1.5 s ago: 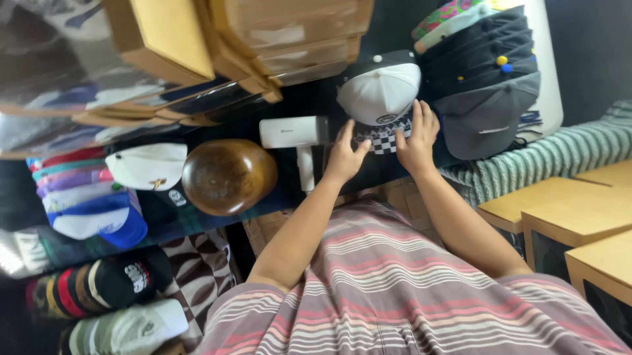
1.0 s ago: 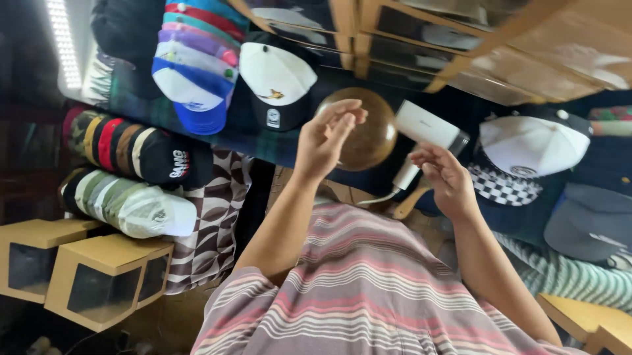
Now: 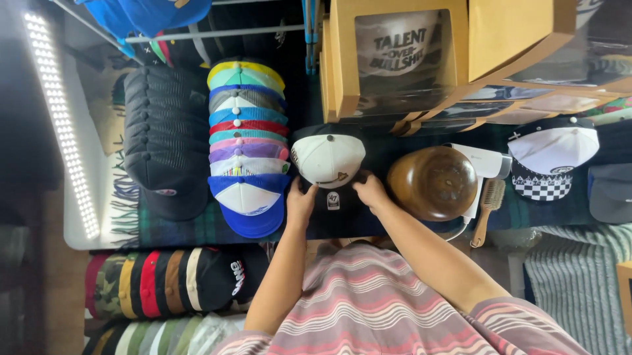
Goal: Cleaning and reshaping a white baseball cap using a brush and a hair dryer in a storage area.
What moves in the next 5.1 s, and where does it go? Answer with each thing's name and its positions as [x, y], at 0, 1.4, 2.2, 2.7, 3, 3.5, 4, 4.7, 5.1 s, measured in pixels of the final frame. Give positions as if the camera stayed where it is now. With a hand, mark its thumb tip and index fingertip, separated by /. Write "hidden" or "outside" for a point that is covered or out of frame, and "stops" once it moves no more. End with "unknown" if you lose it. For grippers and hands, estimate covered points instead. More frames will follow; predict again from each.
white baseball cap with black brim: [329, 168] [441, 178] [442, 188] [435, 187] [448, 187] [445, 190] [429, 189] [447, 187] [455, 190]
left hand: [316, 184]/[298, 176] [393, 198]/[389, 191] [415, 223]/[390, 204] [393, 199]/[385, 178] [424, 158]/[426, 146] [423, 149]/[424, 147] [400, 225]/[395, 215] [403, 196]/[399, 179] [455, 162]/[453, 148]
right hand: [351, 183]/[361, 171] [455, 131]/[451, 124] [502, 154]/[470, 143] [524, 168]/[501, 150] [481, 161]/[467, 147] [482, 152]/[460, 147] [451, 225]/[453, 213] [488, 184]/[488, 169] [475, 160]/[462, 146]

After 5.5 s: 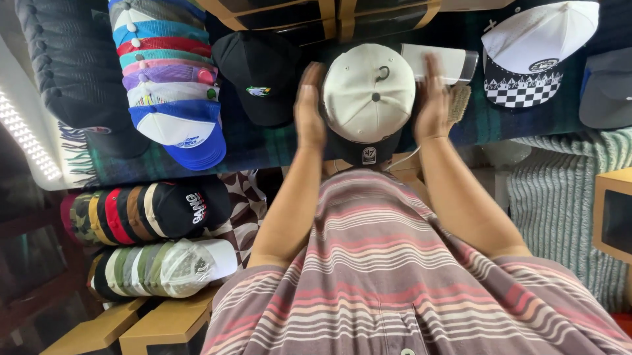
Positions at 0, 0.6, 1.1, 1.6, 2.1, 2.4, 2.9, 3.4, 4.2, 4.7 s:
wooden cleaning brush: [457, 106] [457, 106] [457, 106] [457, 106] [459, 117] [488, 105] [404, 45] [377, 42] [277, 108] [236, 114]
left hand: [310, 87]/[315, 67] [325, 84]/[331, 65] [317, 68]/[328, 49] [312, 93]/[330, 86] [366, 148]/[345, 143] [363, 146]/[341, 139] [360, 148]/[342, 137] [358, 147]/[340, 137] [357, 149]/[339, 146] [356, 148]/[340, 150]
right hand: [440, 79]/[435, 54] [414, 84]/[407, 61] [435, 61]/[425, 35] [447, 82]/[445, 72] [449, 140]/[463, 131] [495, 138]/[508, 99] [429, 80]/[418, 53] [417, 72]/[399, 52] [367, 79]/[351, 78] [310, 69]/[306, 89]

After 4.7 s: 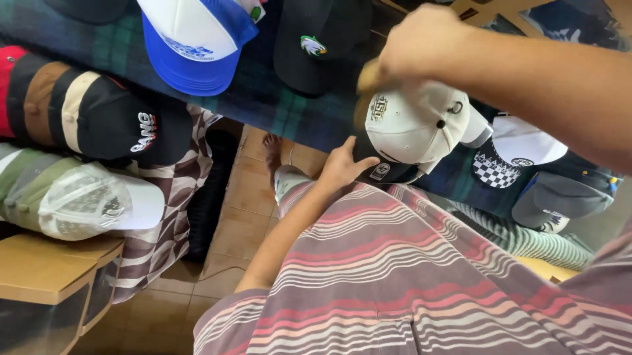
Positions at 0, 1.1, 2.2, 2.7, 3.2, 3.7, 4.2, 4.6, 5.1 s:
white baseball cap with black brim: [413, 126] [416, 124] [406, 122] [426, 124] [433, 127] stops
wooden cleaning brush: [371, 77] [361, 83] [486, 106] [473, 146] [485, 96] [454, 134] [456, 130] [461, 138] [393, 188]
left hand: [377, 162]/[356, 155] [380, 158]/[359, 144] [379, 157]/[357, 147] [397, 92]/[389, 71] [451, 95]/[449, 72] [452, 93]/[451, 72] [453, 93]/[451, 71] [451, 99]/[452, 74] [445, 118]/[462, 78]
right hand: [414, 70]/[382, 83] [379, 85]/[397, 69] [494, 133]/[484, 119] [476, 169]/[482, 150] [487, 122]/[485, 101] [452, 154]/[459, 136] [447, 156]/[457, 137] [455, 165]/[464, 144] [382, 204]/[405, 192]

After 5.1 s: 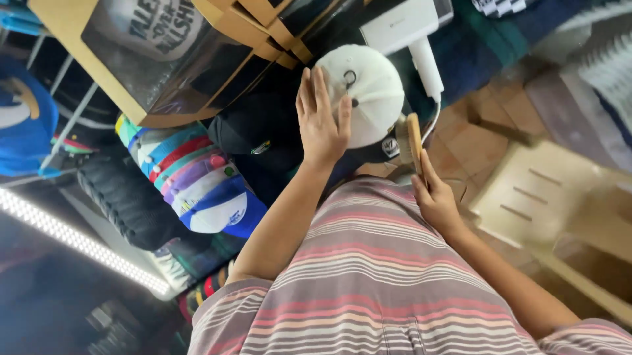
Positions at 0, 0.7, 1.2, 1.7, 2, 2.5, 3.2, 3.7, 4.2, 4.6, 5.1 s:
wooden cleaning brush: [415, 148] [381, 186] [426, 106] [409, 99] [389, 169] [394, 105] [409, 169] [424, 153] [413, 106] [386, 198] [329, 154]
left hand: [348, 98]/[318, 68] [346, 104]/[319, 70] [344, 105]/[320, 69] [343, 106]/[319, 71] [345, 105]/[321, 70] [335, 105]/[318, 68] [331, 105]/[320, 67] [360, 84]/[348, 46] stops
right hand: [413, 178]/[421, 147] [383, 209]/[390, 184] [411, 138]/[425, 112] [405, 131]/[415, 106] [390, 196]/[400, 167] [383, 146]/[396, 125] [399, 192]/[415, 169] [428, 174]/[433, 148] [408, 138]/[416, 113] [395, 226]/[390, 210] [365, 168]/[333, 159]

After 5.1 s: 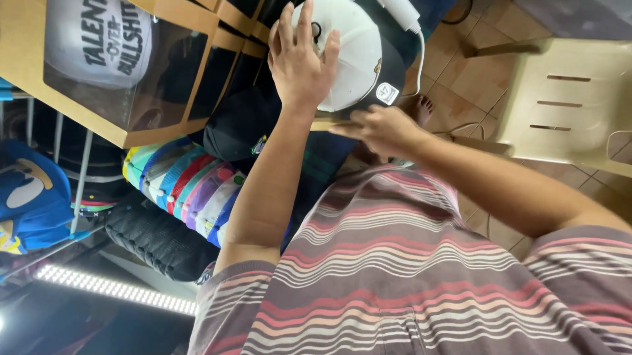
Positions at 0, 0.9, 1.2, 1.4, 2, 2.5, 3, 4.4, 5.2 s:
wooden cleaning brush: [331, 125] [392, 25] [429, 142] [406, 91] [435, 140] [396, 25] [401, 62] outside [416, 116]
left hand: [334, 37]/[308, 4] [329, 38]/[307, 6] [331, 37]/[309, 5] [331, 38]/[308, 5] [330, 36]/[309, 6] [326, 39]/[307, 8] [318, 40]/[308, 9] [318, 40]/[305, 9] [310, 42]/[297, 15]
right hand: [372, 126]/[336, 128] [401, 57]/[397, 33] [442, 165]/[439, 144] [414, 119]/[411, 96] [442, 160]/[441, 139] [396, 74]/[402, 39] [406, 95]/[408, 70] [384, 47]/[382, 16] [429, 120]/[421, 107]

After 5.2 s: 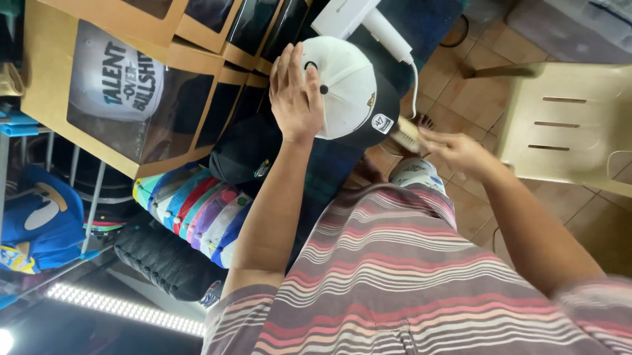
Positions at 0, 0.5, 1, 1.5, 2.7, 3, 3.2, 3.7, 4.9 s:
wooden cleaning brush: [415, 137] [346, 43] [398, 125] [381, 143] [323, 23] [371, 17] [335, 21] [290, 83] [294, 134]
left hand: [311, 72]/[299, 47] [308, 71]/[301, 49] [311, 72]/[303, 50] [311, 73]/[304, 50] [286, 120]/[275, 103] [312, 129]/[293, 124] [349, 107]/[324, 101] [322, 115]/[296, 108] [309, 147]/[296, 144]
right hand: [427, 141]/[419, 128] [365, 86]/[363, 56] [408, 147]/[408, 125] [391, 175]/[387, 152] [349, 27]/[334, 17] outside [392, 18]/[353, 9] [338, 73]/[315, 75] [337, 86]/[315, 91]

